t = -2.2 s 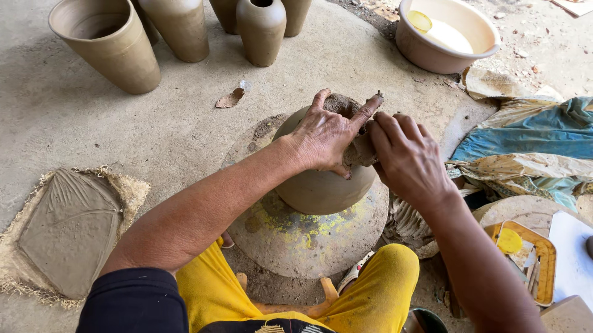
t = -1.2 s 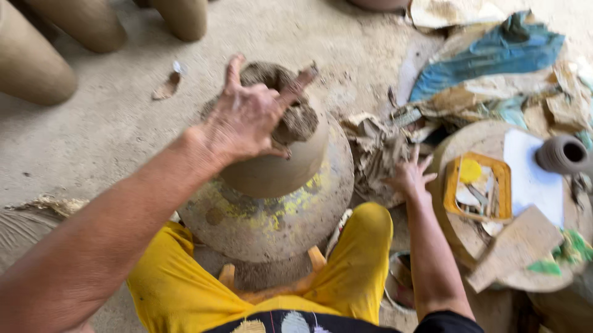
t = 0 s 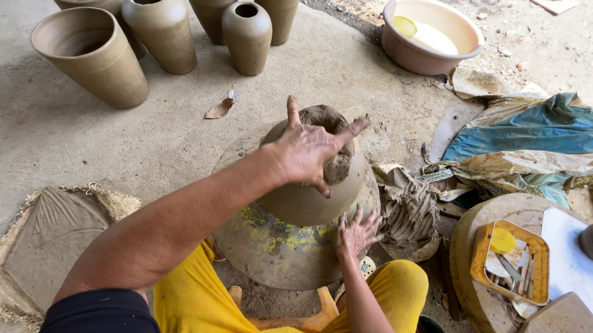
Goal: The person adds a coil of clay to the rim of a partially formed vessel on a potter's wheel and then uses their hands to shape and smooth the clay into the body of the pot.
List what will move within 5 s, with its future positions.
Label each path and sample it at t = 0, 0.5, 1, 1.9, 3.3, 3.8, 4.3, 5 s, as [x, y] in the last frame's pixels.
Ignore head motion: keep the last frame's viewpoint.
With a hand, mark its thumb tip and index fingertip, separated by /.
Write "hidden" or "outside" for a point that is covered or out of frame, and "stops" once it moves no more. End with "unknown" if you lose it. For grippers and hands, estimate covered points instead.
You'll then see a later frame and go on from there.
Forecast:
clay vessel with rough coiled rim: [313, 180] [316, 178] [315, 180] [311, 179] [311, 165] [313, 167] [314, 169] [315, 164]
left hand: [327, 201]/[362, 118] [325, 202]/[361, 118] [328, 208]/[357, 115] [350, 199]/[356, 108] [230, 177]/[215, 177] [239, 216]/[214, 216] [247, 152]/[257, 136] [266, 177]/[260, 151]
right hand: [345, 213]/[365, 205] [371, 182]/[389, 179] [349, 200]/[376, 194] [357, 203]/[379, 197] [361, 147]/[360, 134] [361, 160]/[360, 146] [363, 170]/[362, 155] [365, 167]/[364, 152]

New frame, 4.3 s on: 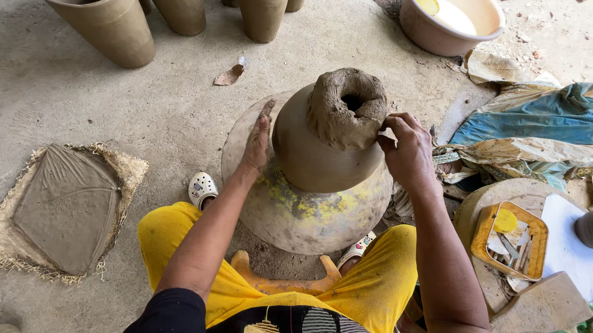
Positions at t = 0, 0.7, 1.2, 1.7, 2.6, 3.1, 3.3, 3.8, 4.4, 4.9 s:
clay vessel with rough coiled rim: [331, 136] [332, 128] [331, 126] [331, 123] [328, 121] [324, 123] [322, 124] [323, 129] [326, 134] [331, 120]
round potter's wheel with yellow paint: [308, 196] [303, 189] [302, 187] [303, 185] [305, 184] [307, 189] [309, 188] [304, 192] [304, 187] [304, 187]
left hand: [263, 114]/[272, 100] [284, 139]/[276, 114] [273, 130]/[275, 110] [265, 123]/[261, 101] [277, 132]/[274, 106] [310, 167]/[278, 142] [333, 192]/[288, 159] [365, 246]/[345, 190] [380, 258]/[378, 217] [346, 244]/[350, 219]
right hand: [381, 138]/[382, 123] [383, 136]/[384, 120] [382, 130]/[384, 113] [381, 129]/[382, 114] [378, 128]/[378, 116] [376, 131]/[377, 116] [376, 132]/[376, 117] [376, 137]/[378, 122] [374, 144]/[377, 129] [410, 130]/[412, 130]

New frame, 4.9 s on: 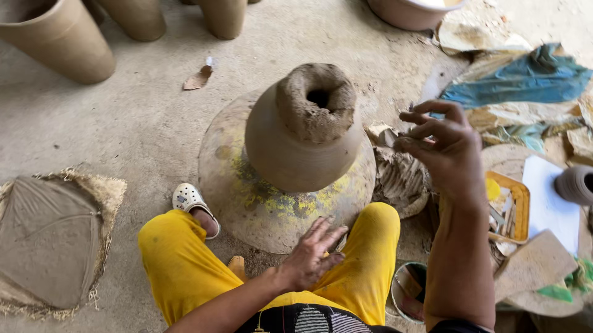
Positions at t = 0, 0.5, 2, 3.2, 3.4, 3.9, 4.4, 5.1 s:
clay vessel with rough coiled rim: [304, 132] [304, 132] [322, 152] [310, 153] [312, 153] [310, 149] stops
round potter's wheel with yellow paint: [287, 194] [287, 194] [293, 206] stops
left hand: [341, 258]/[344, 228] [316, 242]/[325, 227] [307, 89]/[365, 47] [306, 102]/[331, 42] [312, 97]/[347, 51] [313, 90]/[349, 51] [310, 83]/[343, 37] [314, 93]/[352, 46]
right hand: [399, 140]/[401, 140] [429, 147]/[433, 142] [350, 221]/[353, 212] [327, 234]/[333, 228] [311, 246]/[317, 245] [312, 250]/[319, 250] [308, 250]/[304, 238] [311, 243]/[312, 234]

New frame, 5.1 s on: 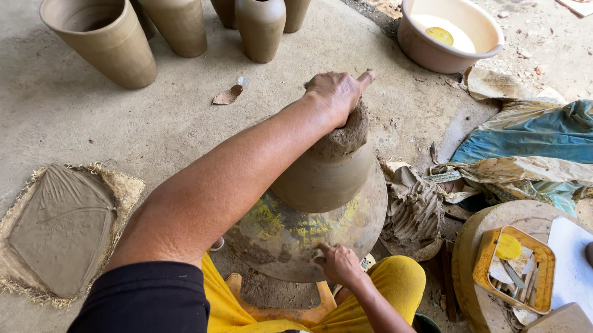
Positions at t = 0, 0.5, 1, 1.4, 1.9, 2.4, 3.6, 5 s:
left hand: [328, 108]/[369, 66] [338, 103]/[361, 60] [332, 103]/[361, 59] [344, 116]/[360, 59] [328, 109]/[360, 58] [330, 105]/[365, 57] [328, 104]/[352, 62] [322, 116]/[360, 71]
right hand: [316, 258]/[318, 249] [339, 240]/[336, 220] [312, 259]/[314, 249] [334, 243]/[336, 227] [336, 248]/[337, 225] [298, 266]/[298, 249] [328, 252]/[331, 238] [336, 243]/[350, 219]

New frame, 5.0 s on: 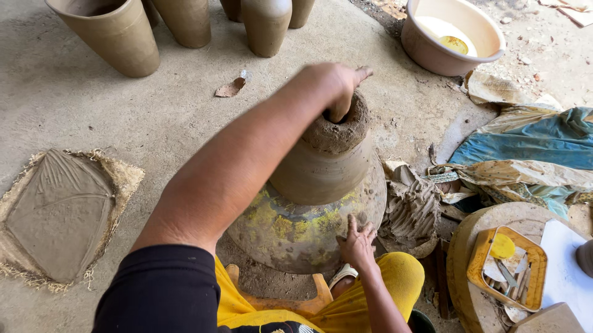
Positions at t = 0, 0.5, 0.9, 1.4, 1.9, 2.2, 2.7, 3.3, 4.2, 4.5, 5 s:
left hand: [327, 110]/[366, 67] [351, 61]/[352, 33] [239, 165]/[206, 161] [248, 216]/[234, 219] [300, 281]/[296, 280] [300, 283]/[297, 282] [299, 284]/[297, 284] [300, 284]/[296, 283] [254, 203]/[243, 198] [243, 198]/[217, 190] [250, 216]/[223, 213]
right hand: [336, 237]/[350, 214] [328, 238]/[348, 217] [406, 158]/[407, 148] [384, 118]/[384, 111] [388, 135]/[389, 127] [389, 140]/[392, 131] [389, 139]/[393, 129] [383, 138]/[388, 130] [405, 152]/[420, 145] [388, 118]/[389, 100] [339, 120]/[330, 113]

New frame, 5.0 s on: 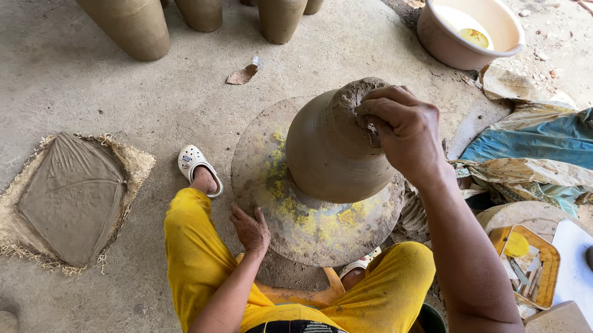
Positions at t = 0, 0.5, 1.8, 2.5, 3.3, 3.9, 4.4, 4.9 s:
clay vessel with rough coiled rim: [339, 145] [342, 144] [344, 144] [342, 144] [343, 146] [338, 140] [145, 97] [145, 97]
round potter's wheel with yellow paint: [318, 204] [316, 204] [316, 204] [316, 204] [316, 207] [312, 202] [215, 159] [215, 159]
left hand: [257, 206]/[230, 203] [252, 197]/[227, 190] [248, 184]/[226, 171] [248, 182]/[224, 169] [248, 182]/[225, 170] [257, 217]/[230, 212] [225, 256]/[223, 237] [214, 262]/[214, 241]
right hand: [367, 113]/[359, 106] [397, 142]/[368, 134] [382, 89]/[380, 84] [381, 83]/[378, 65] [388, 130]/[385, 120] [398, 129]/[401, 115] [397, 169]/[400, 163] [350, 196]/[350, 194]

